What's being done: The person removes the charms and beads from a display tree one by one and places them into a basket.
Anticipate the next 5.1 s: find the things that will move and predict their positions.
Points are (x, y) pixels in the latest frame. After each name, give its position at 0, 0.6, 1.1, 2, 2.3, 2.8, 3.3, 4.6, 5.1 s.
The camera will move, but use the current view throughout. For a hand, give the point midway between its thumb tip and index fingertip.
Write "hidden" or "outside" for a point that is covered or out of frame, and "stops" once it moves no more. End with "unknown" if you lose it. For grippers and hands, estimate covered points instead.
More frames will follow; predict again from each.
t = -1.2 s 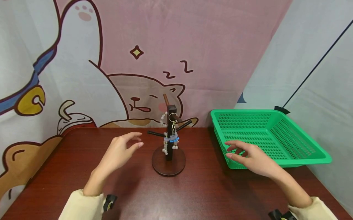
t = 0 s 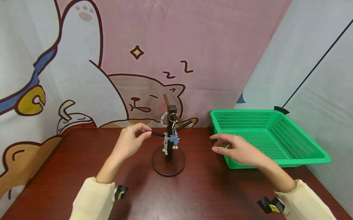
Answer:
blue fish charm on gold key ring: (174, 133) (174, 133) (174, 133) (174, 132) (174, 132) (174, 132) (176, 132) (182, 135) (186, 136)
right hand: (215, 144) (200, 138) (191, 134) (182, 122) (182, 122) (181, 123) (183, 121) (192, 126) (196, 126)

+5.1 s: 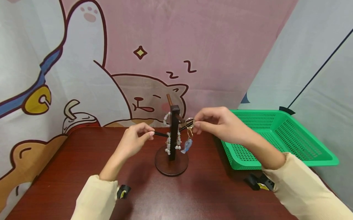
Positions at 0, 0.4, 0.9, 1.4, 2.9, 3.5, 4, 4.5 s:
blue fish charm on gold key ring: (189, 136) (199, 136) (217, 136) (236, 136) hidden hidden hidden hidden
right hand: (199, 127) (210, 128) (229, 128) (248, 129) (261, 146) (242, 138) (226, 133) (214, 133)

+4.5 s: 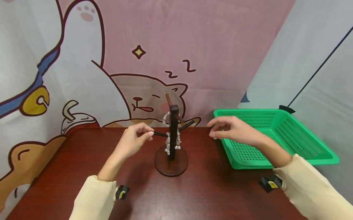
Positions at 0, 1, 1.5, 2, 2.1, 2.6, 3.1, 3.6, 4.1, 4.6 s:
pale bead bracelet with small bells: (178, 139) (178, 139) (178, 139) (178, 140) (178, 140) (178, 140) (179, 140) (180, 138) (181, 135) (187, 129)
right hand: (213, 132) (193, 139) (186, 143) (183, 143) (183, 143) (183, 142) (183, 142) (186, 139) (189, 137) (196, 131)

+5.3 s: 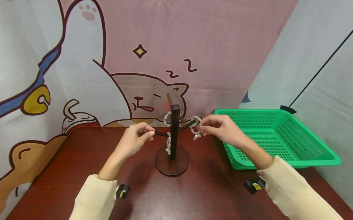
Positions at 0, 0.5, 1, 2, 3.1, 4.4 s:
pale bead bracelet with small bells: (196, 126) (200, 126) (206, 125) (231, 132) (256, 147) (240, 155)
right hand: (204, 128) (208, 128) (214, 128) (241, 135) (266, 148) (262, 149)

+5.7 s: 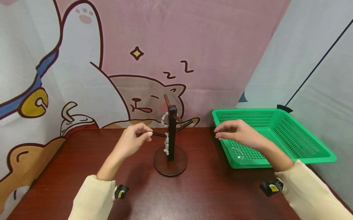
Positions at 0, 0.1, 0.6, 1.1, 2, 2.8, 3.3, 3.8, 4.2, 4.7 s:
left hand: (155, 134) (155, 134) (155, 134) (155, 134) (155, 134) (155, 133) (155, 132) (156, 130) (157, 127) (158, 124)
right hand: (220, 135) (217, 135) (205, 134) (199, 126) (194, 123) (194, 123) (194, 123) (196, 127) (196, 130) (197, 133)

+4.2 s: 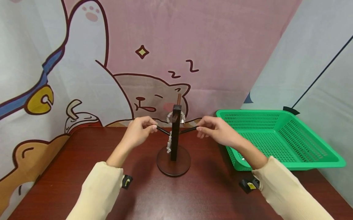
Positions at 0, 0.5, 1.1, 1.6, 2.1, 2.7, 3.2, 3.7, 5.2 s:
left hand: (161, 127) (162, 124) (161, 122) (170, 122) (175, 120) (175, 121) (169, 120) (159, 116) (156, 111)
right hand: (201, 131) (201, 133) (201, 133) (201, 133) (201, 133) (201, 134) (203, 137) (204, 140) (185, 129)

